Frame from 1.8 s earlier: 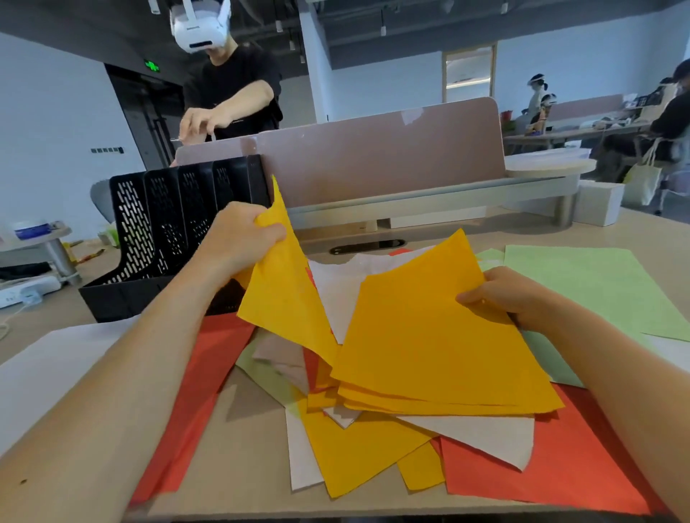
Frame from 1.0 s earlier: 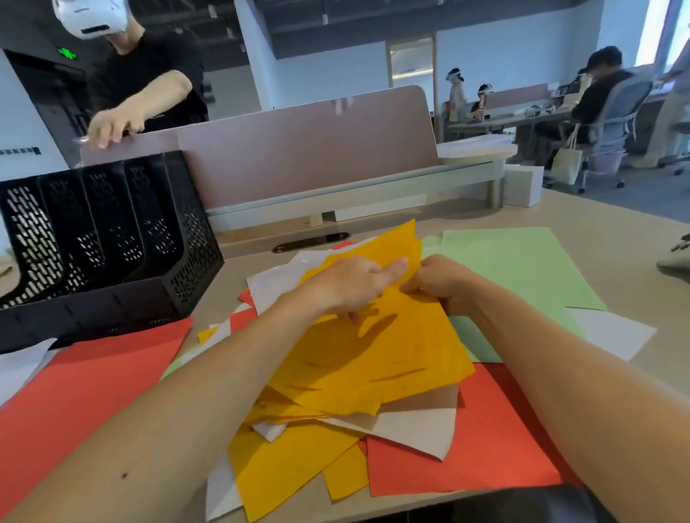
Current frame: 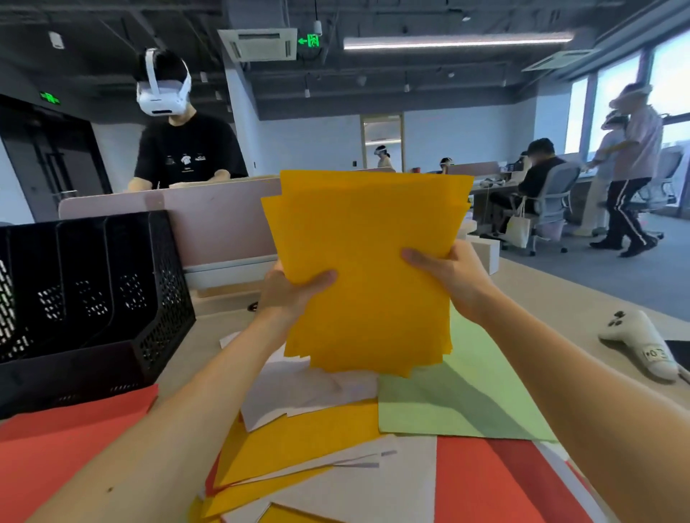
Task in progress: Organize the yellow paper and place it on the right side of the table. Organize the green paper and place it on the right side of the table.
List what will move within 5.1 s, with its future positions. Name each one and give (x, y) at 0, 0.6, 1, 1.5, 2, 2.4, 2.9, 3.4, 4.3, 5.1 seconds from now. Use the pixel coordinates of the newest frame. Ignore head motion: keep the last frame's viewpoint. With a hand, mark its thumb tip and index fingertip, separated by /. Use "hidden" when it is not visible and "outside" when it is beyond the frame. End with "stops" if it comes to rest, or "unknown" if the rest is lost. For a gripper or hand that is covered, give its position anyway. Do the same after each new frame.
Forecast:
stack of yellow paper: (369, 270) (376, 266) (400, 269) (434, 247) (543, 265) (570, 278) (550, 291) (537, 305) stops
stack of green paper: (464, 388) (464, 388) (464, 388) (464, 388) (464, 388) (464, 388) (464, 388) (464, 388) (434, 386) (417, 383)
left hand: (334, 271)/(317, 252) (345, 255)/(318, 227) (364, 263)/(357, 242) (397, 241)/(389, 237) (499, 259)/(498, 254) (542, 287)/(530, 308) (507, 307)/(485, 321) (482, 315)/(464, 307) (380, 370)/(342, 329) (362, 317)/(340, 310)
right hand: (404, 251)/(407, 228) (413, 226)/(420, 207) (434, 216)/(437, 207) (507, 272)/(498, 271) (645, 288)/(656, 298) (661, 299)/(664, 305) (626, 301)/(634, 305) (607, 293)/(642, 285) (462, 336)/(483, 330) (461, 324)/(464, 340)

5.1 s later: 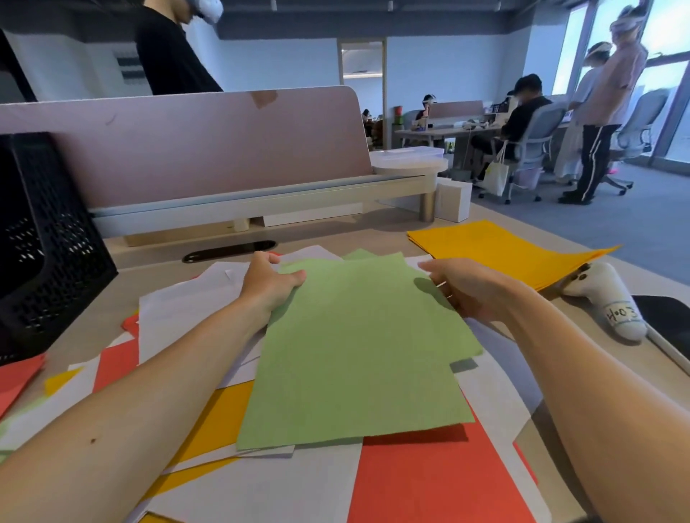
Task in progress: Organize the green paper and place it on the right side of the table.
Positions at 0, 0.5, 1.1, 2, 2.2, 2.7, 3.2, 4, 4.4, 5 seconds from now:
stack of green paper: (361, 345) (407, 313) (343, 341) (274, 373) (276, 371) (267, 372) (287, 389) (324, 311) (324, 333) (289, 343)
green paper sheet: (16, 429) (16, 429) (16, 429) outside outside outside (206, 401) hidden hidden hidden
white paper sheet: (501, 377) (501, 377) (501, 377) (501, 377) (501, 377) (501, 377) (501, 377) (501, 377) (501, 377) (462, 339)
left hand: (305, 271)/(281, 262) (298, 245)/(289, 260) (133, 347)/(99, 351) (21, 410)/outside outside (30, 214)/(7, 224) (317, 392)/(288, 376) (277, 284)/(281, 282) (262, 280)/(273, 285) (248, 299)/(256, 285)
right hand: (415, 279)/(418, 296) (446, 268)/(445, 275) (364, 285)/(376, 297) (301, 316)/(312, 325) (301, 316)/(312, 325) (296, 312)/(297, 322) (303, 317)/(312, 317) (359, 267)/(354, 261) (392, 280)/(392, 280) (392, 259)/(400, 263)

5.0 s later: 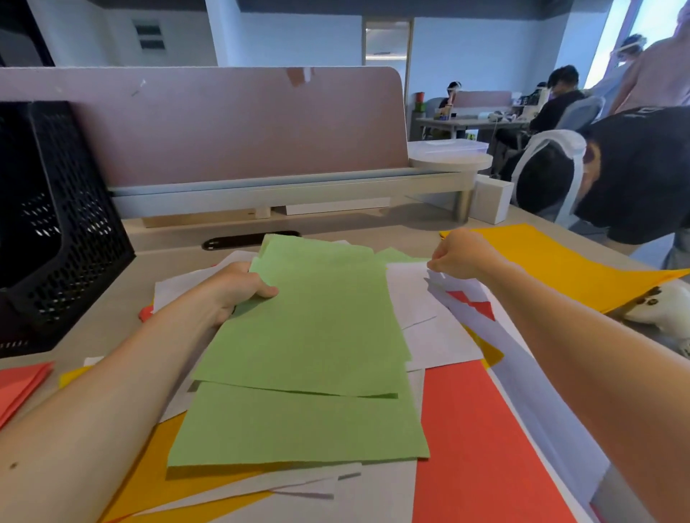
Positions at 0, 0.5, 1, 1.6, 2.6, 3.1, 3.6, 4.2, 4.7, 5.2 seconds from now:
stack of green paper: (313, 345) (305, 352) (306, 351) (317, 345) (343, 348) (340, 366) (343, 349) (343, 342) (333, 307) (322, 295)
green paper sheet: (397, 256) (389, 255) (389, 245) (401, 193) (347, 288) (380, 264) (337, 292) hidden hidden hidden
left hand: (273, 297)/(282, 281) (271, 295)/(277, 279) (273, 298)/(282, 280) (285, 293)/(272, 260) (283, 270)/(297, 279) (292, 265)/(307, 280) (294, 296)/(289, 270) (293, 284)/(293, 245) (270, 267)/(263, 244) (255, 274)/(256, 251)
right hand: (429, 263)/(437, 268) (402, 261)/(423, 257) (386, 260)/(406, 256) (427, 174)/(429, 178) (402, 255)/(411, 285) (379, 208)/(393, 225) (364, 240)/(385, 219) (386, 278)/(410, 253) (401, 285)/(388, 290) (408, 320)/(413, 334)

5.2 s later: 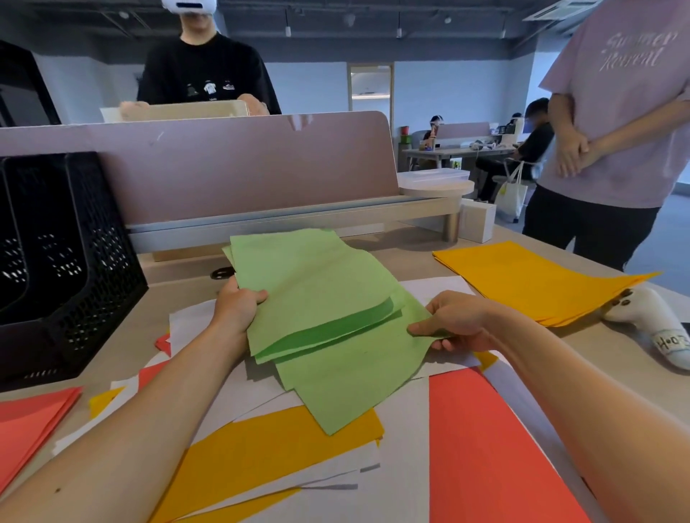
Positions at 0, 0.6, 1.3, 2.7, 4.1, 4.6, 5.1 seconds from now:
stack of green paper: (329, 313) (337, 328) (341, 309) (364, 308) (367, 276) (350, 295) (332, 289)
left hand: (266, 296)/(266, 276) (276, 309)/(281, 292) (289, 294)/(278, 267) (291, 299)/(311, 307) (247, 270)/(285, 295) (289, 319)/(289, 303) (246, 306)/(239, 275)
right hand: (409, 331)/(415, 344) (418, 308)/(415, 324) (415, 279)/(411, 310) (394, 310)/(396, 305) (379, 331)/(379, 323) (358, 327)/(356, 319) (424, 291)/(412, 287)

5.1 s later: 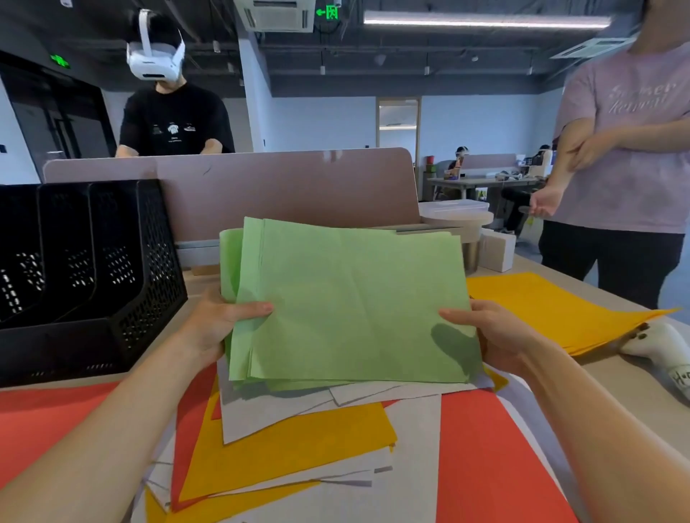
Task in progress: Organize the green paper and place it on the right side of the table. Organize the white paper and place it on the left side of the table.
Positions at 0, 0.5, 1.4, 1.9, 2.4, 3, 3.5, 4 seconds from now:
stack of green paper: (354, 305) (352, 300) (359, 307) (425, 265) (552, 266) (562, 277) (485, 275) (456, 302)
white paper sheet: (534, 415) (534, 415) (534, 415) (534, 415) (534, 415) (576, 369) (503, 376) (493, 386)
left hand: (280, 315)/(273, 289) (247, 279)/(257, 269) (292, 321)/(295, 289) (342, 239)/(342, 246) (457, 320)/(463, 319) (463, 323)/(440, 317) (412, 327)/(398, 321) (406, 322)/(381, 307)
right hand: (438, 313)/(428, 309) (438, 313)/(432, 291) (426, 310)/(416, 287) (495, 267)/(492, 268) (620, 296)/(621, 295) (618, 306)/(620, 296) (525, 302)/(525, 291) (495, 333)/(489, 325)

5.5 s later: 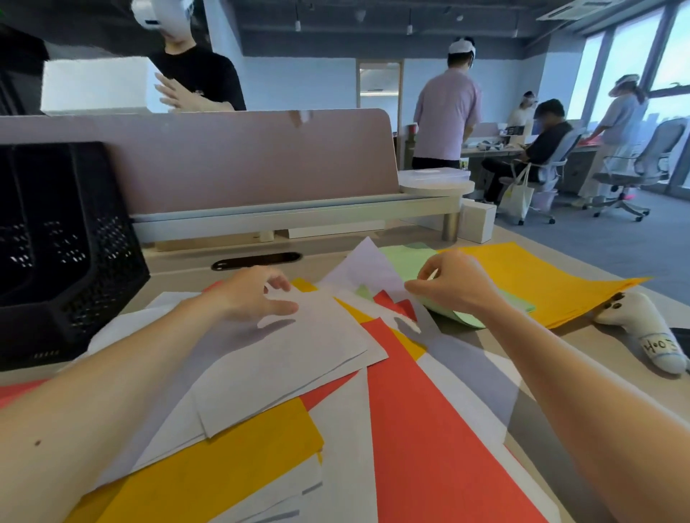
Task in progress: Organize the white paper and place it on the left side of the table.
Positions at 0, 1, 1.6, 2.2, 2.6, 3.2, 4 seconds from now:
stack of white paper: (259, 361) (272, 350) (246, 362) (250, 344) (272, 347) (287, 347) (294, 359)
white paper sheet: (442, 356) (463, 369) (459, 392) (459, 392) (459, 392) (459, 392) hidden
left hand: (298, 308)/(292, 292) (378, 279)/(389, 252) (292, 373)/(285, 321) (248, 337)/(254, 361) (157, 360)/(212, 360) (239, 354)/(256, 346) (266, 359)/(251, 315)
right hand: (406, 281)/(422, 289) (418, 281)/(422, 304) (366, 318)/(378, 325) (355, 322)/(355, 314) (389, 319)/(387, 312) (407, 303)/(403, 307) (337, 336)/(344, 319)

